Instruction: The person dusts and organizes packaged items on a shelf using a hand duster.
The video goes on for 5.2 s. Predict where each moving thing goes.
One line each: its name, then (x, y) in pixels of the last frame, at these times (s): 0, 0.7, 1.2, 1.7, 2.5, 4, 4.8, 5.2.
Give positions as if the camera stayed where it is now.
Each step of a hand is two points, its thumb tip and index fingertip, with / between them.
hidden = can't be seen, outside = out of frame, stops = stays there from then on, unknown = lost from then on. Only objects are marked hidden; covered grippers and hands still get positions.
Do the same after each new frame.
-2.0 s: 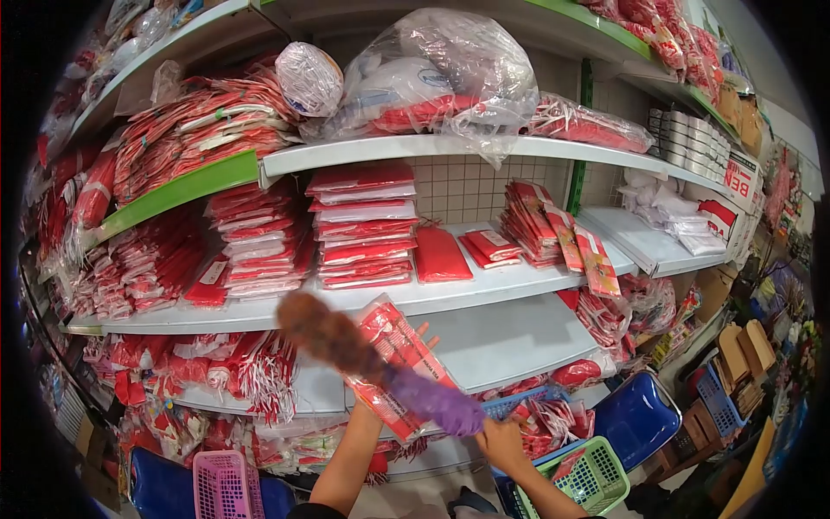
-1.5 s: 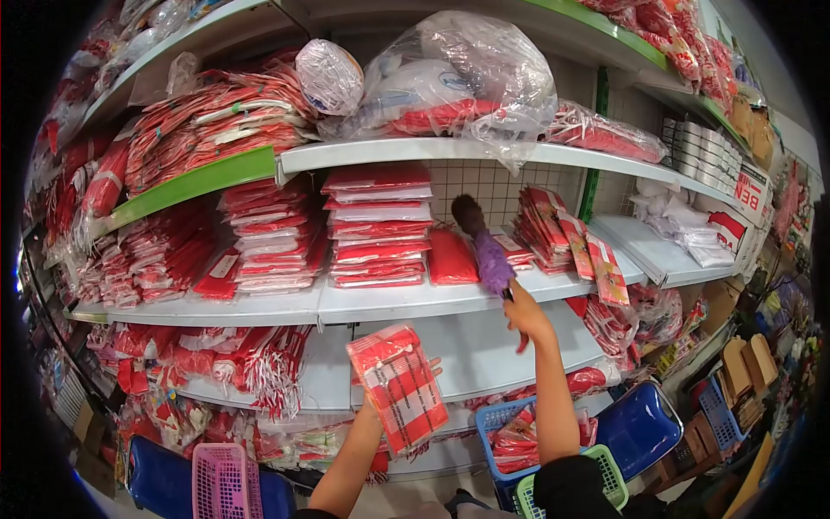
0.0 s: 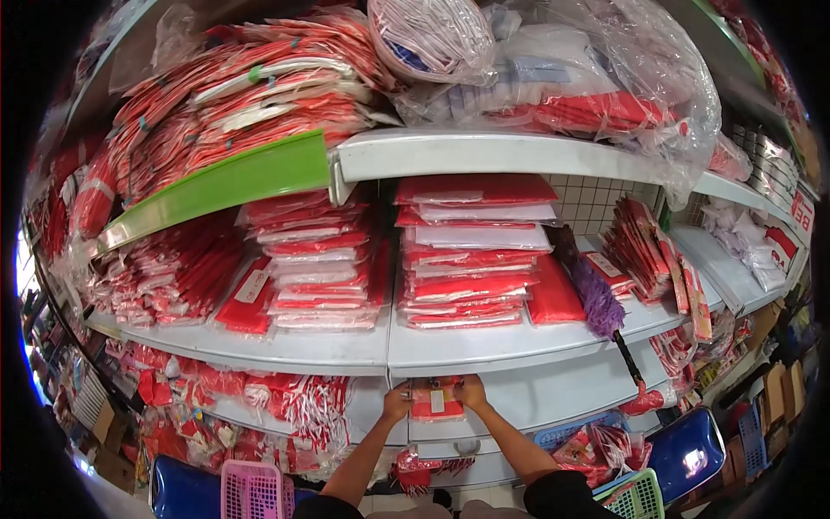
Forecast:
purple and brown feather duster: (595, 295) (595, 295) (595, 295) (595, 295) (595, 295) (595, 295) (602, 302) (561, 401)
red flag packet with gold emblem: hidden hidden (577, 454) (577, 454) (578, 460) (659, 415) (516, 428) (514, 432)
left hand: (413, 402)/(410, 380) (420, 473)/(418, 459) outside (527, 493)/(528, 489) (561, 451)/(557, 449) (645, 416)/(658, 408) (480, 429)/(523, 410) (484, 432)/(526, 417)
right hand: (455, 387)/(458, 373) (517, 477)/(516, 464) outside (606, 503)/(607, 497) (592, 486)/(600, 472) (697, 408)/(696, 393) (618, 394)/(607, 398) (575, 488)/(576, 492)

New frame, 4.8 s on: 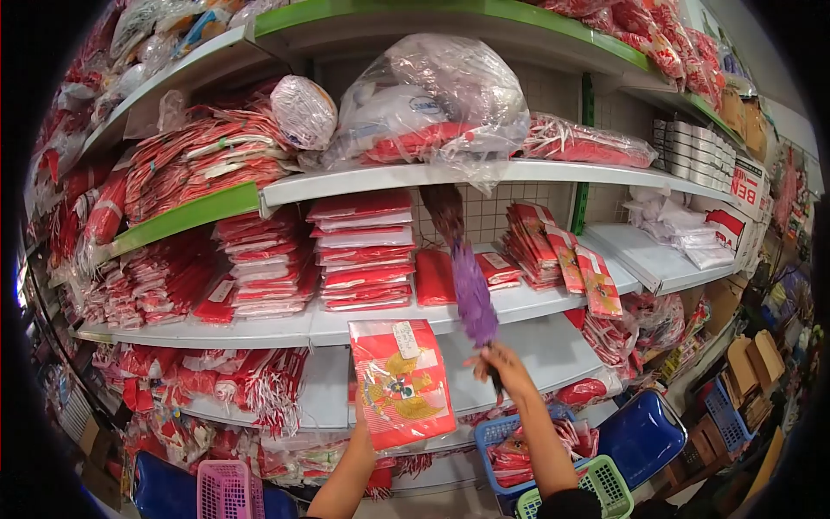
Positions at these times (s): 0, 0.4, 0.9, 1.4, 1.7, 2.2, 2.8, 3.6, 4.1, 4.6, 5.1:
purple and brown feather duster: (471, 283) (448, 367) (430, 394) (415, 420) (406, 431) (485, 411) (522, 346) (435, 404) (430, 422) (425, 414) (467, 350)
red flag packet with gold emblem: (401, 381) (400, 385) (428, 418) (409, 400) (407, 386) (413, 390) (476, 428) (435, 410) (429, 385) (416, 377) (396, 383)
left hand: (363, 371)/(397, 360) (367, 376)/(401, 367) (391, 406)/(425, 404) (372, 390)/(407, 381) (371, 386)/(406, 375) (383, 385)/(415, 377) (434, 403)/(447, 398) (401, 396)/(423, 398) (373, 383)/(396, 378) (370, 372)/(393, 362) (358, 364)/(389, 359)
right hand: (483, 352)/(477, 357) (466, 442)/(474, 451) (493, 445)/(506, 448) (476, 470)/(490, 471) (461, 483)/(476, 482) (498, 470)/(505, 477) (494, 442)/(492, 440) (466, 474)/(480, 477) (474, 479)/(486, 480) (464, 475)/(476, 478) (472, 425)/(482, 434)

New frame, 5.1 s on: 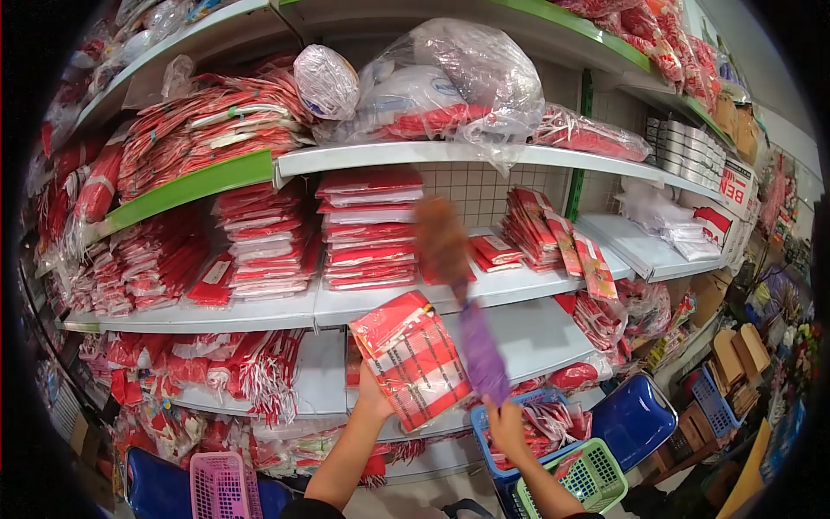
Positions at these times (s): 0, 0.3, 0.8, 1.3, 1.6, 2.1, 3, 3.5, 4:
purple and brown feather duster: (473, 328) (486, 250) (473, 260) stops
red flag packet with gold emblem: (410, 361) (427, 363) (422, 375) (404, 407) (391, 387) (369, 372) (358, 365) stops
left hand: (372, 341)/(405, 335) (401, 338)/(432, 337) (416, 360)/(432, 351) (399, 392)/(383, 384) (375, 379)/(371, 372) (357, 359)/(345, 348) (440, 426)/(433, 406) (503, 455)/(501, 438) (501, 435)/(496, 423)
right hand: (484, 402)/(492, 411) (489, 309)/(490, 303) (432, 391)/(456, 350) (422, 392)/(417, 373) (404, 369)/(400, 355) (380, 358)/(381, 347) (466, 443)/(467, 425) (525, 468)/(527, 454) (523, 444)/(526, 435)

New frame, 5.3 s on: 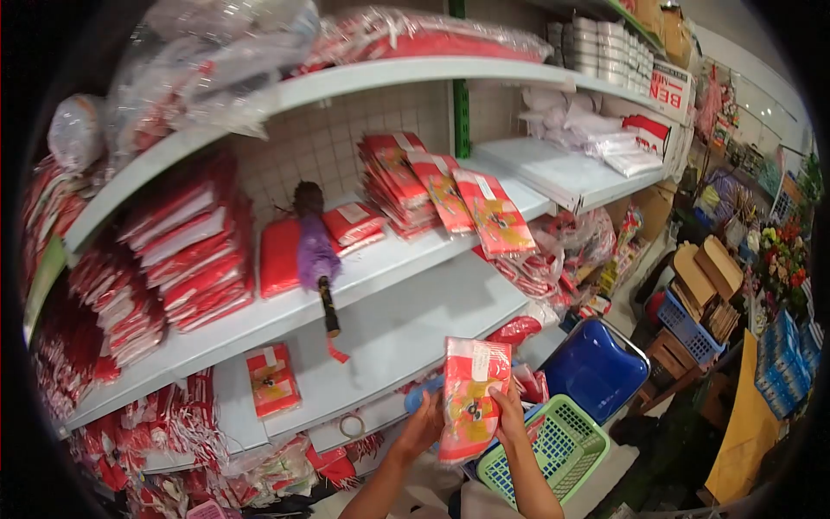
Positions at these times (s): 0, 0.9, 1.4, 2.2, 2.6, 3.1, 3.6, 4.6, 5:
purple and brown feather duster: (316, 252) (313, 250) (319, 343) (305, 404) (303, 442) (370, 377) (338, 321) (288, 456) (308, 432)
red flag packet with gold emblem: (473, 400) (256, 458) (234, 440) (255, 441) (248, 422) (252, 427) (320, 474) (282, 454) (259, 452)
left hand: (434, 393)/(452, 388) (222, 426)/(244, 408) (200, 419)/(219, 401) (225, 413)/(248, 397) (233, 417)/(258, 405) (246, 417)/(275, 409) (272, 418)/(296, 411) (250, 409)/(288, 383) (224, 409)/(255, 383)
right hand: (490, 391)/(495, 369) (311, 308)/(311, 317) (355, 451)/(361, 462) (361, 493)/(370, 486) (376, 504)/(384, 494) (400, 470)/(410, 463) (356, 467)/(351, 448) (378, 499)/(389, 491) (387, 493)/(397, 485)

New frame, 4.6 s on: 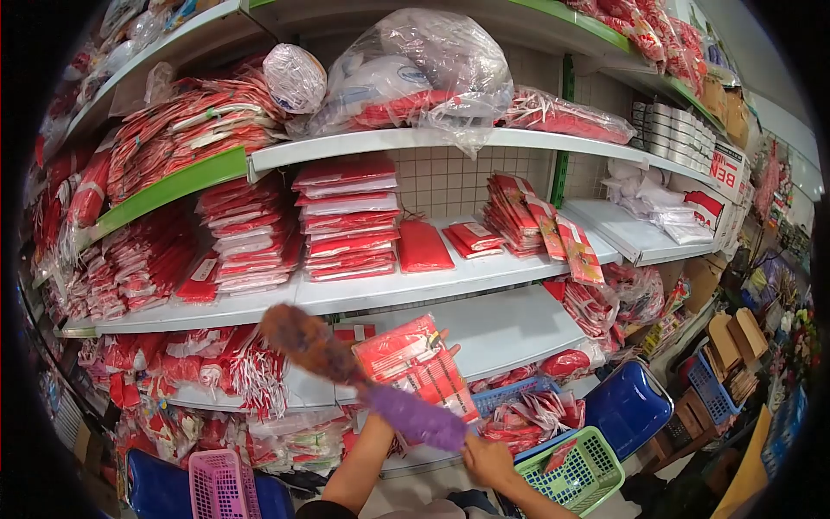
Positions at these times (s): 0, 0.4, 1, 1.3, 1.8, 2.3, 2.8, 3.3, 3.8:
purple and brown feather duster: (386, 401) (409, 385) (404, 402) (491, 262) (457, 249) stops
red flag packet with gold emblem: (415, 379) (406, 369) (407, 359) (401, 363) (395, 374) (399, 394) (380, 384) (356, 363) (355, 362)
left hand: (394, 342)/(431, 329) (377, 334)/(414, 319) (370, 324)/(408, 305) (362, 324)/(403, 308) (355, 340)/(392, 327) (374, 371)/(364, 364) (365, 399)/(360, 389) (340, 358)/(333, 346) (342, 368)/(332, 349)
right hand: (464, 442)/(473, 438) (469, 441)/(478, 436) (471, 439)/(475, 435) (493, 340)/(498, 333) (447, 310)/(468, 281) (411, 370)/(402, 369) (382, 362)/(379, 363) (359, 332)/(365, 327) (356, 359)/(356, 344)

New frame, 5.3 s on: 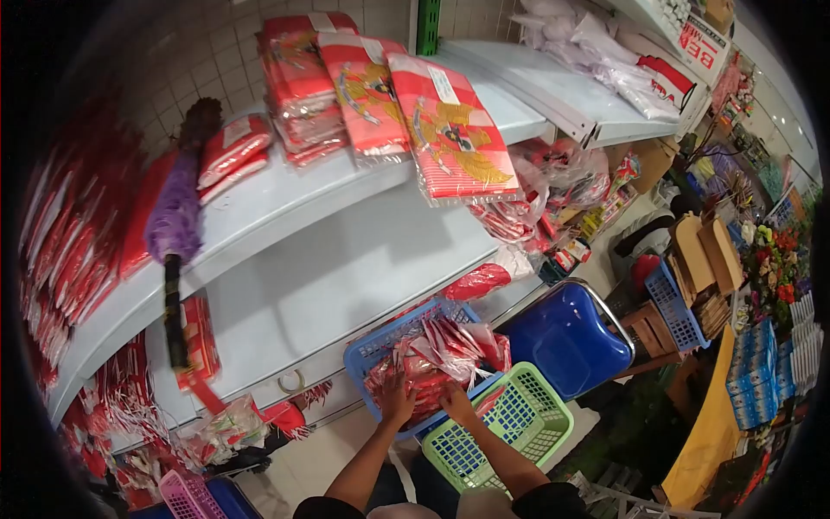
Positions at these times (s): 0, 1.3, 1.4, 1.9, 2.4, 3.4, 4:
purple and brown feather duster: (175, 217) (175, 217) (175, 217) (175, 217) (175, 217) (193, 399) (204, 396)
red flag packet with gold emblem: (421, 383) (430, 380) (423, 381) (381, 443) (191, 478) (146, 460) (159, 469)
left hand: (414, 389)/(403, 373) (420, 371)/(415, 366) (405, 371)/(404, 363) (320, 434)/(361, 432) (138, 459)/(166, 450) (114, 444)/(120, 428) (120, 448)/(129, 434)
right hand: (439, 396)/(442, 383) (455, 376)/(459, 372) (453, 370)/(436, 381) (409, 415)/(393, 393) (146, 376)/(177, 345) (273, 508)/(286, 491) (277, 510)/(289, 493)

